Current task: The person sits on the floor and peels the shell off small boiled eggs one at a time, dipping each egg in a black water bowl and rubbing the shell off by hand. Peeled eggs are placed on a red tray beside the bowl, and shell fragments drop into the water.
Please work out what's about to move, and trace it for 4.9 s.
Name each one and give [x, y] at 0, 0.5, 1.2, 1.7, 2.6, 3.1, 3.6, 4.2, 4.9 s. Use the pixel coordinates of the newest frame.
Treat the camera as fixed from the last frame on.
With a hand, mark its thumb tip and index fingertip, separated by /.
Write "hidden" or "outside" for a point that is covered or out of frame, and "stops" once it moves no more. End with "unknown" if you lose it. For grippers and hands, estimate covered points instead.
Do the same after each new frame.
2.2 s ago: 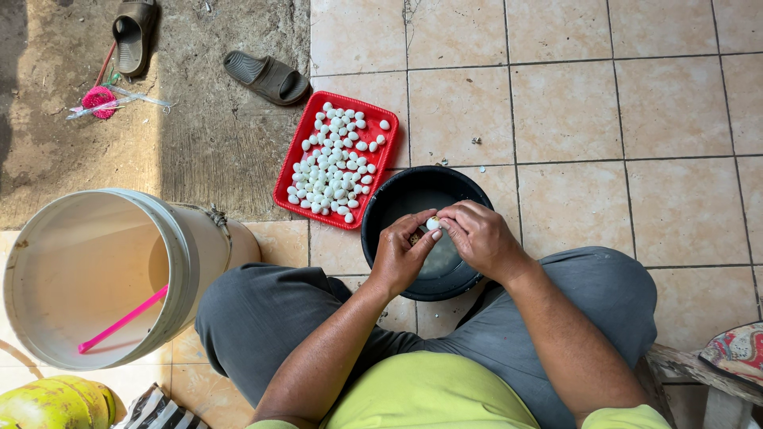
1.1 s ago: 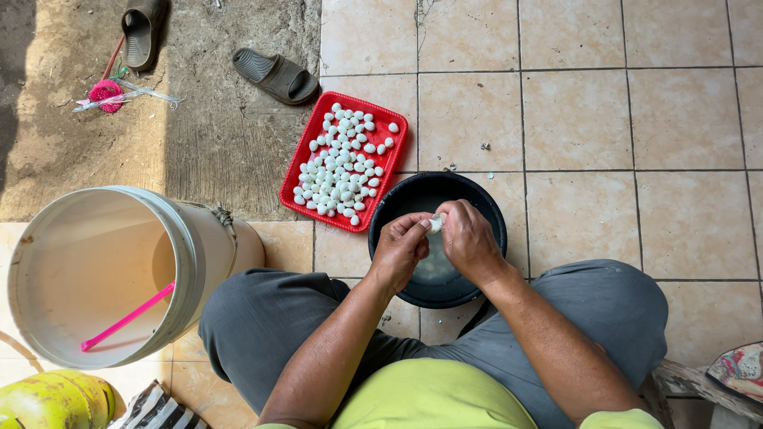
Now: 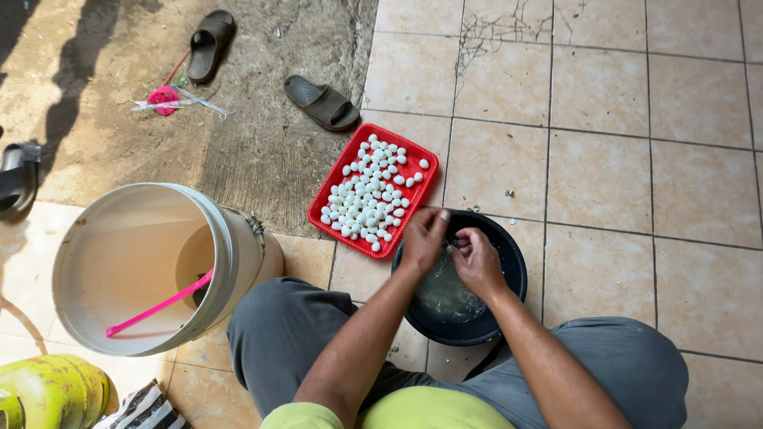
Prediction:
left hand: [442, 209]/[445, 209] [450, 255]/[430, 238] [470, 307]/[476, 296] [463, 301]/[468, 291] [407, 260]/[393, 252] [406, 263]/[399, 252] [410, 259]/[396, 255] [411, 257]/[391, 254] [457, 269]/[454, 260]
right hand: [452, 251]/[455, 237] [442, 279]/[438, 269] [411, 311]/[403, 289] [419, 282]/[409, 273] [413, 286]/[411, 280] [414, 286]/[410, 284] [413, 285]/[407, 285] [412, 275]/[404, 280] [495, 287]/[492, 273]

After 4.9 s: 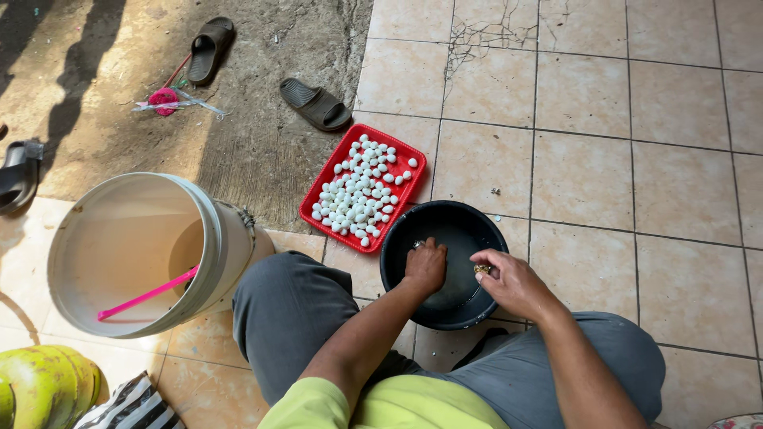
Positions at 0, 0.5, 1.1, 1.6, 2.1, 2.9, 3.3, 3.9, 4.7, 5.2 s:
small boiled quail egg: [483, 269] [464, 233] [450, 254] [445, 249] [449, 256] [445, 257] [447, 262] [450, 265] [448, 262] [449, 271]
left hand: [442, 262]/[440, 254] [449, 240]/[452, 240] [443, 261]/[444, 252] [443, 257]/[446, 242] [447, 265]/[449, 246] [440, 258]/[451, 246] [449, 267]/[453, 254] [451, 274]/[455, 259] [439, 260]/[448, 254] [442, 263]/[447, 263]
right hand: [476, 276]/[473, 264] [465, 238]/[462, 229] [456, 258]/[454, 252] [457, 256]/[453, 248] [456, 260]/[459, 252] [484, 253]/[476, 245] [458, 264]/[458, 254] [459, 266]/[461, 255] [482, 258]/[473, 249] [458, 272]/[455, 260]

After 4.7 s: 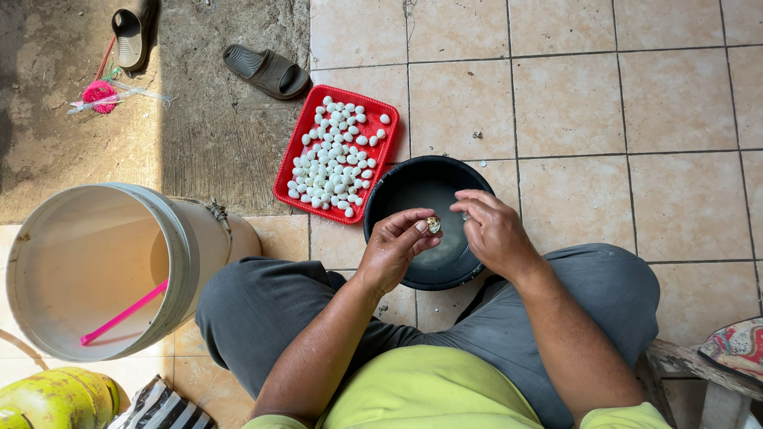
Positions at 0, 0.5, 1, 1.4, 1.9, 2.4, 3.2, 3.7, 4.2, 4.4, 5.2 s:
left hand: [423, 223]/[433, 215] [427, 226]/[432, 225] [430, 228]/[436, 226] [428, 228]/[437, 222] [428, 228]/[429, 221] [434, 231]/[432, 225] [430, 228]/[435, 215] [435, 236]/[439, 221] [420, 220]/[430, 212] [416, 217]/[426, 209] [419, 220]/[423, 203]
right hand: [467, 215]/[456, 207] [444, 234]/[439, 222] [446, 230]/[448, 224] [446, 224]/[449, 219] [440, 229]/[440, 220] [444, 232]/[441, 219] [444, 223]/[443, 215] [448, 223]/[447, 217] [446, 221]/[448, 217] [449, 214]/[452, 209] [437, 222]/[437, 211]

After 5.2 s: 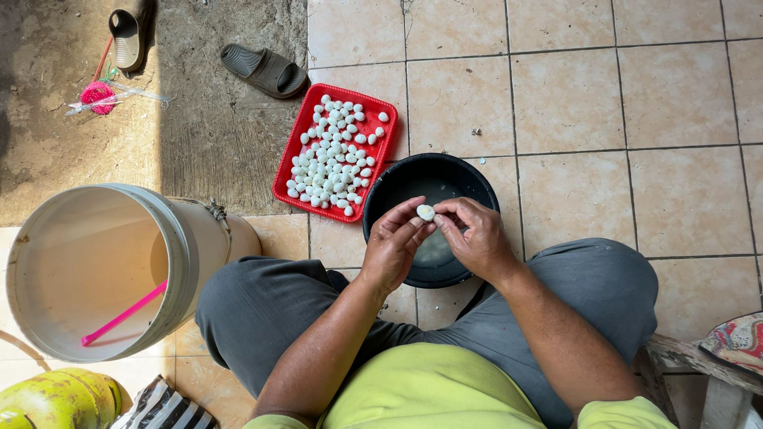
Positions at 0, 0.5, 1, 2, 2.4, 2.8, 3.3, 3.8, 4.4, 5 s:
small boiled quail egg: [426, 212] [431, 220] [432, 218] [424, 217] [428, 220] [428, 220] [430, 218] [429, 219] [330, 172] hidden
left hand: [418, 218]/[422, 201] [432, 228]/[430, 213] [428, 224]/[433, 206] [421, 219]/[425, 205] [431, 226]/[428, 210] [430, 226]/[429, 210] [422, 221]/[425, 205] [425, 219]/[434, 211] [327, 169]/[332, 159] [352, 125]/[349, 123]
right hand: [436, 220]/[436, 209] [443, 220]/[441, 211] [447, 218]/[448, 212] [433, 226]/[434, 214] [441, 221]/[439, 210] [441, 220]/[439, 208] [441, 218]/[444, 211] [454, 214]/[451, 208] [451, 228]/[444, 228] [441, 221]/[440, 219]

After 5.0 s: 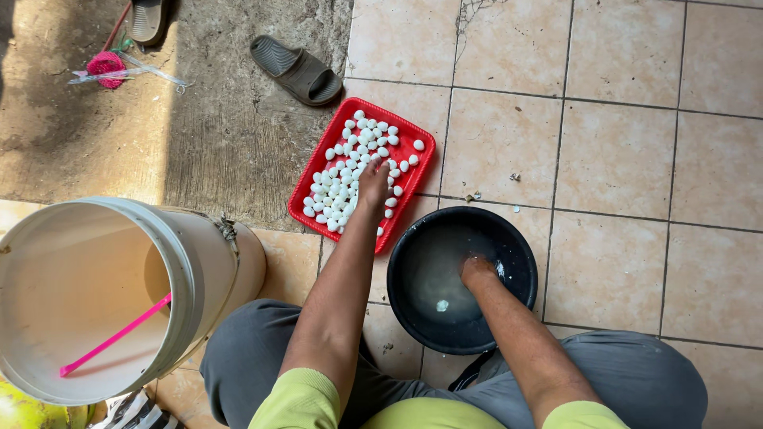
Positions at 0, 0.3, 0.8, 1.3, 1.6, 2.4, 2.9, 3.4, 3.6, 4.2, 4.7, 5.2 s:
small boiled quail egg: hidden hidden [473, 298] [445, 307] [429, 313] [483, 283] [480, 263] [467, 267] [466, 265] [470, 275] [465, 267] [465, 269]
speckled unpeeled quail egg: hidden hidden hidden hidden [434, 268] hidden hidden hidden hidden [442, 289] hidden hidden
left hand: [388, 154]/[382, 148] [476, 229]/[475, 221] [442, 280]/[441, 269] [445, 283]/[440, 279] [437, 246]/[444, 270] [459, 270]/[456, 266] [463, 280]/[471, 255] [464, 276]/[466, 257] [461, 271]/[470, 260] [470, 283]/[473, 265] [455, 270]/[461, 254] [465, 277]/[469, 270]
right hand: [463, 265]/[460, 261] [461, 291]/[459, 287] [470, 304]/[467, 291] [443, 293]/[442, 281] [424, 314]/[429, 316] [479, 290]/[480, 281] [485, 270]/[484, 254] [483, 261]/[473, 261] [489, 266]/[490, 260] [483, 276]/[485, 269] [479, 271]/[486, 266] [498, 268]/[489, 259]

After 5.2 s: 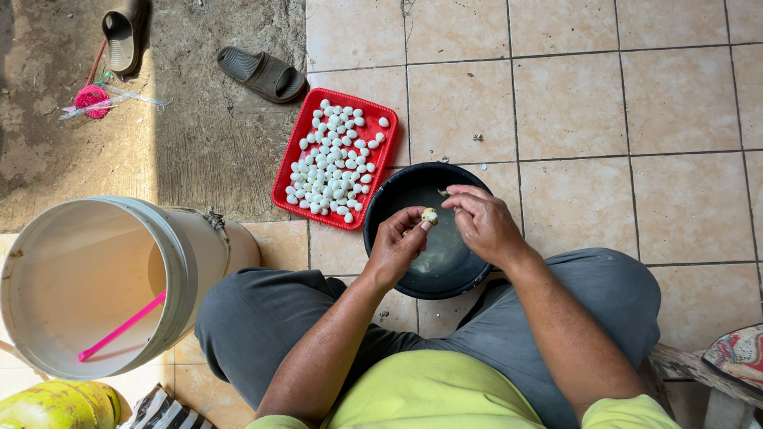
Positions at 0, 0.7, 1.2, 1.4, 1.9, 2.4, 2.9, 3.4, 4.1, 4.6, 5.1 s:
small boiled quail egg: [429, 216] [433, 222] [437, 225] [436, 231] [429, 220] [433, 226] [427, 216] [434, 221] [431, 220] [433, 225] [428, 214]
left hand: [429, 222]/[434, 217] [434, 229]/[437, 215] [435, 237]/[439, 212] [435, 244]/[438, 222] [437, 234]/[429, 212] [438, 237]/[428, 221] [428, 225]/[433, 208] [436, 230]/[438, 215] [436, 231]/[429, 210] [434, 231]/[433, 215] [430, 225]/[434, 204]
right hand: [455, 206]/[446, 200] [441, 218]/[438, 211] [449, 213]/[445, 211] [447, 217]/[443, 216] [446, 222]/[442, 217] [441, 223]/[441, 218] [460, 207]/[450, 201] [443, 212]/[442, 207] [442, 220]/[438, 212] [442, 220]/[439, 214] [449, 213]/[442, 205]

